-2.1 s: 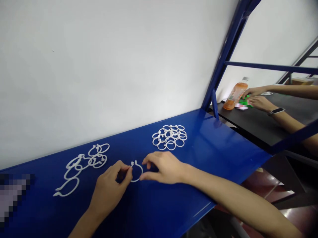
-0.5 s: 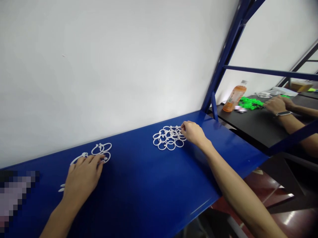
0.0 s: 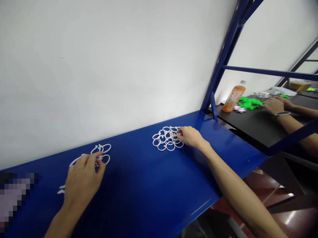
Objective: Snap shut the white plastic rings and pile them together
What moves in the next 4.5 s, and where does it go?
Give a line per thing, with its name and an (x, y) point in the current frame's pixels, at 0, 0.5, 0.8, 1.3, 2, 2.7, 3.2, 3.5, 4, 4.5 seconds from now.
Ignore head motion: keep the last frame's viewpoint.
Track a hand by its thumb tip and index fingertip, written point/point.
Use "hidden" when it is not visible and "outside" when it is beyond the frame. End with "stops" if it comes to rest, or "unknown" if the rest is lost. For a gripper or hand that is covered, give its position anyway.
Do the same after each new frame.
white plastic ring: (98, 160) (136, 165) (141, 165) (142, 171) (145, 179) (180, 128) hidden hidden hidden hidden
white plastic ring: (104, 160) (104, 160) (104, 160) (104, 160) (104, 160) (104, 160) (120, 158) (138, 162) (144, 173) (145, 185)
left hand: (101, 159)/(102, 153) (132, 167)/(131, 164) (135, 168)/(132, 167) (134, 170)/(136, 169) (133, 173)/(139, 177) (112, 160)/(106, 156) (121, 163)/(121, 163) (136, 173)/(140, 172) (139, 179)/(138, 167) (142, 177)/(142, 177)
right hand: (180, 134)/(179, 135) (153, 152)/(151, 144) (141, 176)/(137, 163) (144, 169)/(138, 169) (145, 172)/(140, 176) (180, 125)/(178, 125) (179, 125)/(178, 125) (148, 159)/(147, 155) (146, 167)/(144, 167) (143, 181)/(149, 181)

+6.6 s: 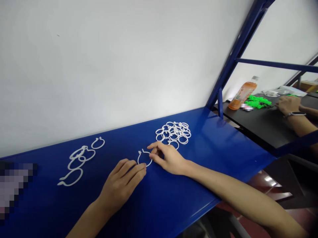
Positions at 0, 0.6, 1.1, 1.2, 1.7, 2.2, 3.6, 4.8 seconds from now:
white plastic ring: (145, 159) (151, 174) (150, 181) (151, 179) (175, 126) hidden hidden hidden
white plastic ring: (98, 143) (98, 143) (98, 143) (98, 143) (98, 144) (133, 159) (148, 163) (140, 166)
left hand: (140, 171)/(146, 173) (145, 169)/(143, 172) (143, 170)/(141, 181) (144, 169)/(142, 177) (112, 153)/(106, 144) (138, 164)/(137, 154) (141, 164)/(140, 153) (133, 158)/(137, 163)
right hand: (150, 156)/(147, 149) (148, 169)/(147, 170) (147, 178)/(149, 177) (146, 175)/(148, 173) (172, 125)/(171, 123) (172, 124)/(171, 126) (150, 158)/(148, 158) (149, 173)/(143, 168)

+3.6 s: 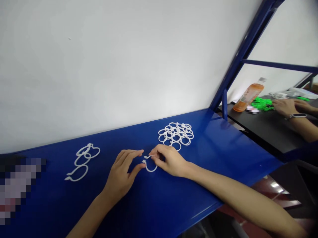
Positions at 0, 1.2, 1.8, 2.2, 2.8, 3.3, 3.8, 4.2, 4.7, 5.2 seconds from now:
white plastic ring: (151, 163) (143, 166) (177, 128) hidden hidden hidden hidden hidden hidden hidden
white plastic ring: (83, 151) (83, 151) (85, 148) (87, 147) (146, 161) (151, 169) (150, 175) (146, 164) (178, 128) hidden
white plastic ring: (92, 152) (92, 152) (92, 152) (92, 152) (92, 152) (92, 152) (92, 152) (92, 152) (98, 154) (102, 155)
left hand: (144, 163)/(143, 153) (136, 157)/(140, 162) (93, 152)/(93, 150) (96, 147)/(94, 143) (150, 170)/(154, 171) (143, 159)/(144, 158) (142, 161)/(143, 168) (144, 160)/(146, 160) (125, 152)/(121, 145) (112, 154)/(108, 156)
right hand: (153, 159)/(151, 158) (151, 173)/(146, 167) (173, 128)/(172, 128) (170, 131)/(168, 129) (147, 160)/(148, 160) (150, 163)/(145, 166) (148, 170)/(146, 170) (150, 159)/(146, 154) (172, 130)/(170, 129) (178, 125)/(177, 125)

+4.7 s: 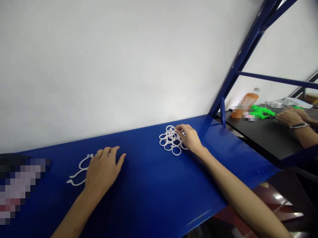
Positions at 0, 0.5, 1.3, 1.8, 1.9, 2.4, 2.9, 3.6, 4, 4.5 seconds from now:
white plastic ring: (106, 156) (107, 156) (147, 156) (156, 169) (156, 169) (157, 173) (156, 174) (155, 159) (186, 132) hidden
white plastic ring: (86, 163) (86, 163) (86, 163) (86, 163) (86, 163) (86, 163) (86, 163) (86, 163) (106, 159) (126, 155)
left hand: (127, 154)/(124, 148) (115, 156)/(110, 158) (146, 167)/(148, 168) (144, 161)/(145, 158) (144, 162)/(146, 160) (143, 165)/(146, 169) (142, 165)/(145, 170) (147, 166)/(146, 167) (113, 151)/(103, 148) (125, 158)/(128, 152)
right hand: (173, 134)/(171, 133) (179, 130)/(178, 130) (150, 160)/(151, 159) (151, 165)/(149, 165) (150, 166)/(149, 167) (150, 169)/(151, 169) (149, 169)/(152, 169) (152, 165)/(149, 163) (179, 133)/(179, 134) (183, 130)/(183, 132)

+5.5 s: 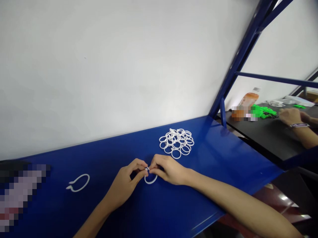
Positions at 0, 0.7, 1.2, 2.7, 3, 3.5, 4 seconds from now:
white plastic ring: (151, 176) (150, 182) (176, 139) hidden hidden hidden hidden
white plastic ring: (80, 183) (80, 183) (80, 183) (126, 170) (128, 169) (146, 176) (149, 178)
left hand: (147, 170)/(147, 167) (143, 170)/(144, 179) (123, 160)/(115, 154) (128, 163)/(130, 163) (129, 162)/(132, 162) (144, 172)/(143, 168) (146, 175)/(147, 176)
right hand: (151, 171)/(151, 173) (148, 178)/(151, 177) (173, 142)/(172, 143) (188, 134)/(183, 135) (188, 133)/(183, 133) (149, 177)/(147, 170) (150, 175)/(149, 174)

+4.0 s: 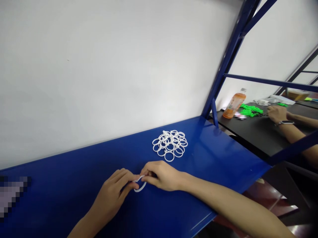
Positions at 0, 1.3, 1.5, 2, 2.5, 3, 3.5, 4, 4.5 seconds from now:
white plastic ring: (140, 184) (154, 170) (172, 140) hidden hidden hidden hidden hidden hidden
left hand: (137, 181)/(138, 182) (136, 177)/(136, 169) stops
right hand: (142, 180)/(141, 179) (152, 164)/(152, 163) (168, 143)/(168, 144) (175, 144)/(176, 145) (171, 139)/(173, 136) (158, 151)/(161, 135) (158, 154)/(161, 138) (159, 152)/(162, 138) (157, 157)/(158, 149)

